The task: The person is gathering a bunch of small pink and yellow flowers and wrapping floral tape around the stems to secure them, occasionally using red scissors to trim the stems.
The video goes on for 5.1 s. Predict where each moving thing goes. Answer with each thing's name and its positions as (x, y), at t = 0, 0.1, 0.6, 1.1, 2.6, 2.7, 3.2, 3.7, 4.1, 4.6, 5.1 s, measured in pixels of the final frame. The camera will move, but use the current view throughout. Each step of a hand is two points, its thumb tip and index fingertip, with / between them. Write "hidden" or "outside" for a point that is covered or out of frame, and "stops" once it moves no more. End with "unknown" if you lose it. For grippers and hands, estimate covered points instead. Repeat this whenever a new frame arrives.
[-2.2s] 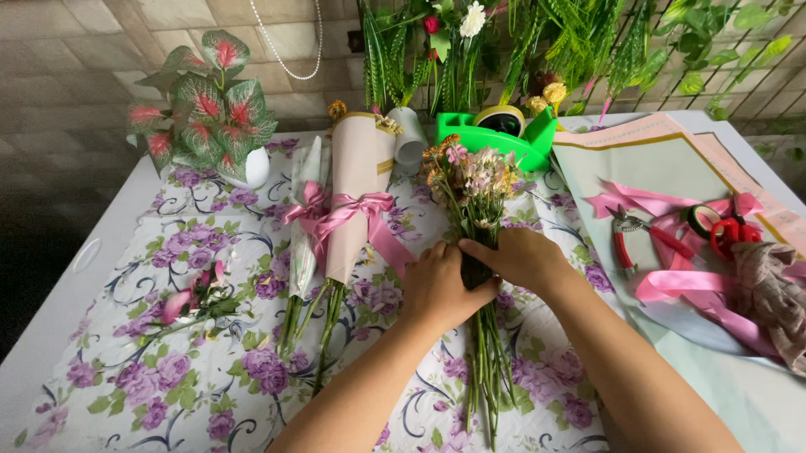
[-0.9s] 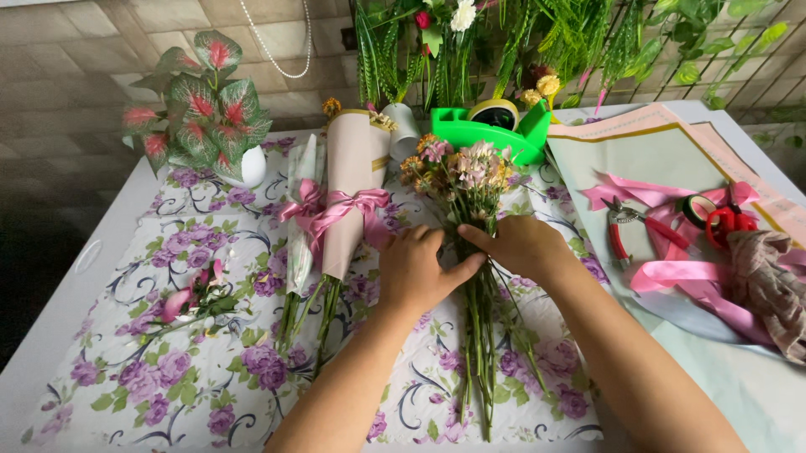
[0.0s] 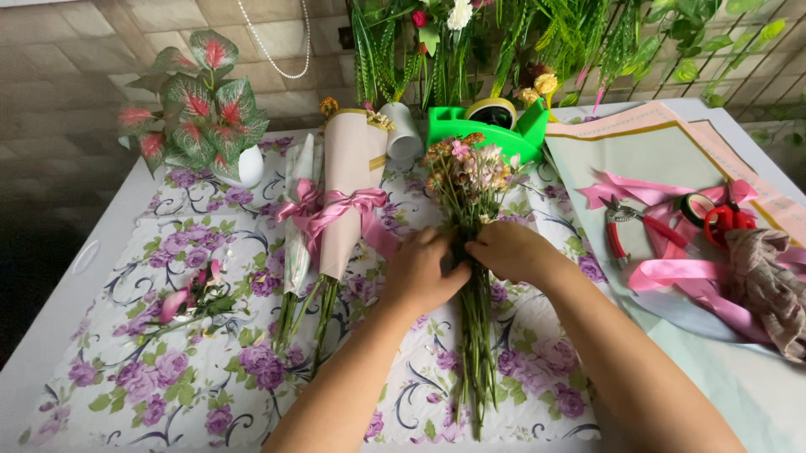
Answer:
roll of green floral tape: (698, 209) (698, 209) (698, 209) (698, 209) (696, 204) (694, 205) (576, 199) (461, 240) (465, 254) (462, 258) (439, 248)
left hand: (471, 267)/(451, 252) (470, 258)/(450, 247) (459, 247)/(459, 230) (454, 244)/(458, 228) (436, 230)/(439, 220) (435, 231)/(439, 220) (463, 234)/(461, 208) (454, 227)/(458, 211) (460, 242)/(466, 230) (462, 239)/(475, 223) (440, 234)/(449, 224)
right hand: (470, 245)/(488, 267) (472, 242)/(490, 266) (474, 240)/(496, 261) (469, 242)/(488, 260) (683, 208)/(698, 210) (674, 215)/(708, 212) (600, 221)/(584, 219) (483, 275)/(485, 217) (494, 249)/(489, 239) (514, 236)/(511, 233) (544, 225)/(536, 219)

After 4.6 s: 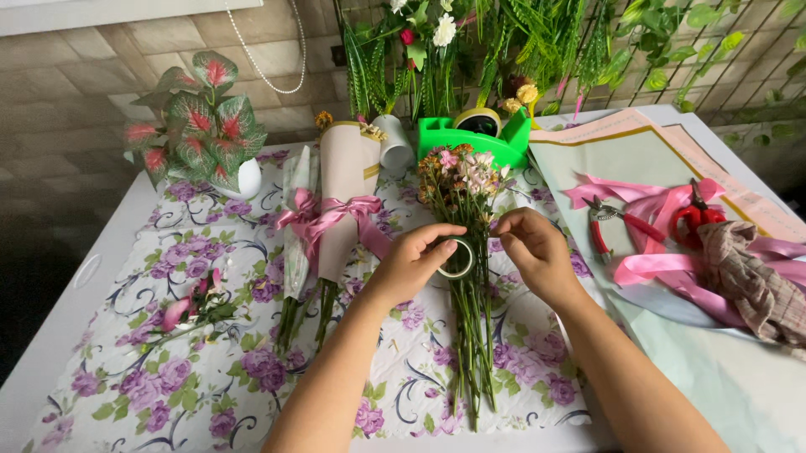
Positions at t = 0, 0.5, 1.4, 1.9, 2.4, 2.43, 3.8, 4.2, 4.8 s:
roll of green floral tape: (455, 257) (433, 248) (390, 234) (388, 268) (387, 268) (387, 268) (376, 268) stops
red-handled scissors: (696, 214) (696, 214) (696, 214) (696, 214) (696, 214) (699, 213) outside (638, 226) (416, 326)
left hand: (454, 237)/(465, 222) (433, 235)/(442, 225) (392, 220)/(401, 212) (390, 249)/(398, 246) (388, 252)/(398, 247) (387, 252)/(397, 247) (366, 242)/(388, 244) (366, 242)/(387, 244) (371, 254)/(379, 231)
right hand: (503, 235)/(499, 232) (530, 223)/(523, 218) (574, 208)/(567, 202) (544, 243)/(543, 235) (640, 200)/(630, 201) (659, 203)/(649, 208) (764, 187)/(774, 192) (694, 245)/(606, 251) (421, 314)/(417, 352)

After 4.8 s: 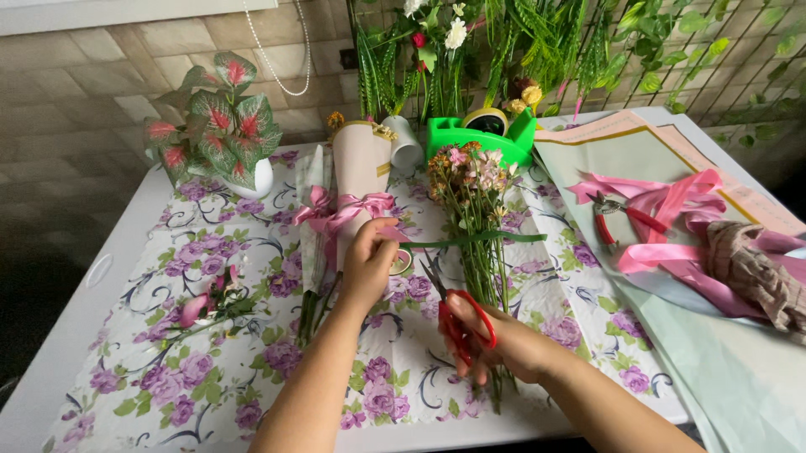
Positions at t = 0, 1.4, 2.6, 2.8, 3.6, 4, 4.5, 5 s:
roll of green floral tape: (398, 260) (405, 255) (391, 257) (394, 260) (374, 250) (369, 250) (375, 253) (401, 259)
red-handled scissors: (451, 306) (484, 227) (437, 305) (434, 307) (568, 264) (705, 283) (672, 357) (742, 245)
strip of green floral tape: hidden hidden hidden (482, 249) (508, 211) (587, 251) (590, 268) (590, 268)
left hand: (394, 245)/(400, 224) (407, 251)/(412, 239) (402, 255)/(406, 241) (407, 258)/(410, 243) (394, 250)/(391, 234) (386, 250)/(384, 234) (394, 256)/(389, 239) (422, 264)/(410, 235)
right hand: (450, 298)/(445, 336) (464, 238)/(465, 232) (445, 298)/(433, 341) (438, 301)/(437, 343) (584, 270)/(566, 308) (719, 297)/(686, 297) (682, 416)/(660, 334) (717, 267)/(762, 249)

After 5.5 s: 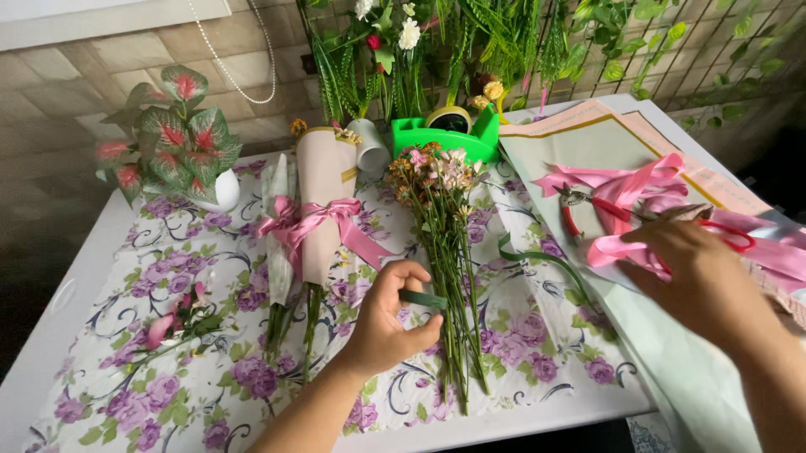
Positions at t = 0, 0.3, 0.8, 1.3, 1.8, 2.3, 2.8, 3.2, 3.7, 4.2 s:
roll of green floral tape: (423, 299) (457, 327) (606, 202) (622, 213) (635, 222) stops
strip of green floral tape: (554, 260) (554, 260) (554, 260) (554, 260) (496, 253) (446, 269) (391, 258) (473, 276) (478, 251) (497, 235)
left hand: (439, 321)/(427, 285) (466, 352)/(466, 303) (456, 315)/(444, 256) (405, 270)/(397, 238) (426, 273)/(426, 245) (415, 272)/(414, 270) (360, 243)/(364, 235) (404, 265)/(386, 228) (471, 259)/(419, 252) (460, 267)/(437, 267)
right hand: (621, 268)/(622, 235) (479, 352)/(475, 312) (630, 207)/(629, 205) (597, 231)/(596, 228) (501, 263)/(498, 255) (446, 274)/(441, 261) (398, 259)/(404, 223) (472, 233)/(462, 235) (475, 254)/(478, 250) (504, 234)/(504, 234)

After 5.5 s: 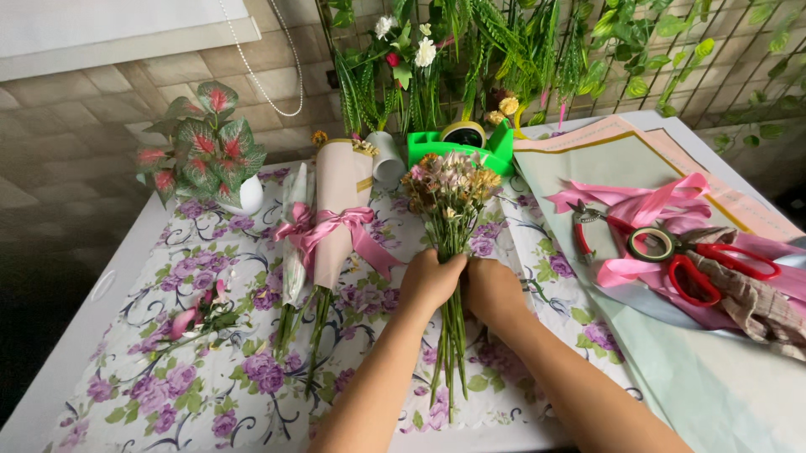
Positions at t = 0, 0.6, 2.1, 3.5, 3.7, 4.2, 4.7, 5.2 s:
bunch of small pink and yellow flowers: (450, 255) (447, 254) (455, 268) (457, 271) (458, 270) (453, 270) stops
strip of green floral tape: (463, 264) (469, 264) (459, 273) (444, 272) (447, 271) (459, 268) (454, 273) (450, 271)
left hand: (471, 260)/(448, 263) (464, 246)/(450, 253) (474, 279)/(432, 268) (436, 264)/(433, 276) (437, 252)/(437, 265) (453, 281)/(454, 259) (462, 289)/(462, 268) (450, 270)/(455, 265)
right hand: (473, 284)/(475, 282) (471, 274)/(473, 274) (456, 276)/(479, 260) (443, 297)/(447, 266) (443, 296)/(460, 265) (480, 261)/(474, 252) (460, 262)/(468, 247) (463, 258)/(450, 244)

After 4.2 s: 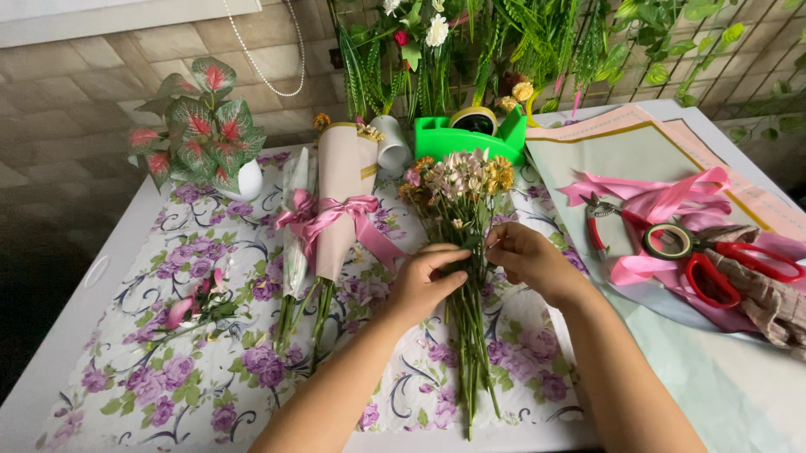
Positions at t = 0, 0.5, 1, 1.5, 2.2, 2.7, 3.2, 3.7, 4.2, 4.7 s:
strip of green floral tape: (471, 262) (466, 267) (462, 264) (454, 264) (454, 262) (447, 267) (455, 262) (460, 262) (464, 262) (462, 269)
left hand: (465, 276)/(467, 252) (475, 284)/(475, 263) (462, 263)/(467, 259) (462, 256)/(461, 241) (459, 257)/(456, 242) (460, 258)/(457, 244) (464, 265)/(457, 251) (460, 257)/(449, 246) (455, 260)/(444, 248) (430, 270)/(429, 264)
right hand: (493, 255)/(487, 245) (472, 255)/(480, 240) (476, 251)/(463, 236) (475, 262)/(470, 246) (466, 265)/(466, 259) (458, 272)/(457, 267) (458, 268)/(458, 252) (464, 272)/(468, 262) (483, 257)/(487, 258) (505, 268)/(500, 265)

